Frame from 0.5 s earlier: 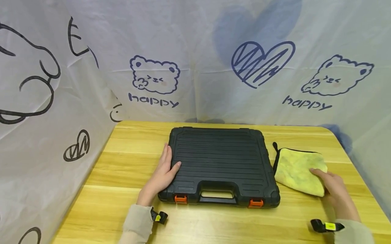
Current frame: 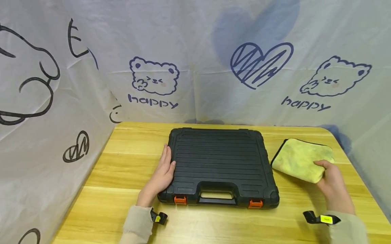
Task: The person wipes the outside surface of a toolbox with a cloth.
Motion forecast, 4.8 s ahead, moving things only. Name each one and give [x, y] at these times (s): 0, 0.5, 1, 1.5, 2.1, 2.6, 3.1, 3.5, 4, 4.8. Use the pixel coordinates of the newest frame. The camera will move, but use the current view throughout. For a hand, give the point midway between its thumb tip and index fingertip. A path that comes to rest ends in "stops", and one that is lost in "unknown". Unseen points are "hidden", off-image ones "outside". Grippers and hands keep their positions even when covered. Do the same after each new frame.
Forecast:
yellow cloth with black trim: hidden [291, 139] [264, 124] [225, 123] [202, 133] [200, 134] [199, 135] [198, 135] [195, 137] [195, 154]

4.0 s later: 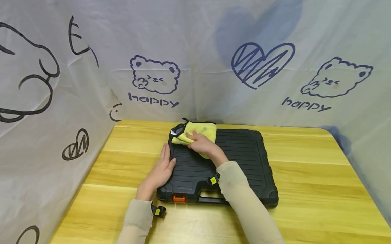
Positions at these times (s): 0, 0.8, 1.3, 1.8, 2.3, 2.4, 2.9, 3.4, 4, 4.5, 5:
yellow cloth with black trim: [195, 137] [195, 154] [196, 173] [198, 184] [199, 180] [201, 177] [214, 156] [235, 137] [247, 136] [246, 142] [243, 160]
right hand: [186, 139] [187, 158] [188, 181] [197, 193] [205, 185] [207, 182] [218, 160] [234, 141] [243, 139] [237, 148] [236, 166]

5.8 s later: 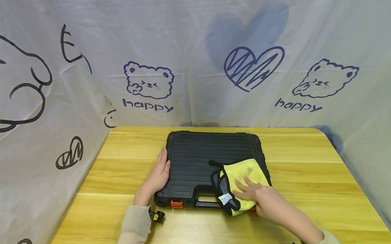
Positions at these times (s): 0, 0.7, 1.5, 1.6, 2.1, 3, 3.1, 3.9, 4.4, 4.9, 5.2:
yellow cloth with black trim: [242, 186] [255, 185] [250, 150] [248, 144] [217, 131] [188, 133] [188, 133] [186, 131] [188, 131] [204, 131] [213, 130]
right hand: [240, 193] [262, 186] [249, 153] [246, 146] [210, 130] [176, 132] [177, 132] [180, 129] [184, 129] [200, 132] [211, 130]

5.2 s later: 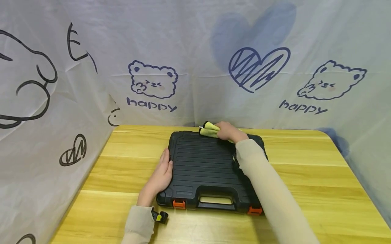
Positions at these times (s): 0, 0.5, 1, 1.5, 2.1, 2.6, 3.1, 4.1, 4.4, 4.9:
yellow cloth with black trim: [216, 131] [238, 131] [248, 132] [251, 136] [252, 136] [256, 141] [261, 146] [270, 164] [273, 176] [275, 191]
right hand: [214, 131] [237, 133] [247, 135] [250, 134] [252, 134] unknown

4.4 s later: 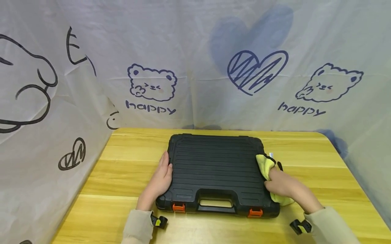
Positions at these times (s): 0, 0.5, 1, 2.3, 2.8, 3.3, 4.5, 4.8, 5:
yellow cloth with black trim: [272, 178] [274, 192] [277, 200] hidden hidden [258, 224] [206, 220] [193, 219] [188, 218]
right hand: [262, 180] [268, 184] [271, 190] unknown

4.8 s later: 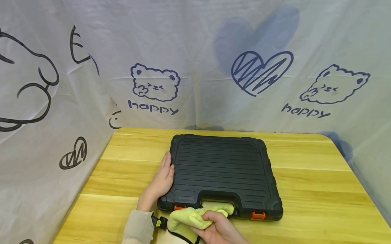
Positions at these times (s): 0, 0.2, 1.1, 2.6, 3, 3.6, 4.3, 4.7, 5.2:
yellow cloth with black trim: [195, 221] [190, 220] [196, 216] [235, 210] [232, 215] [232, 218] [227, 217] [227, 217] [234, 213]
right hand: [194, 211] [187, 210] [198, 203] [252, 222] [249, 232] [240, 212] [238, 200] [240, 204] [251, 197]

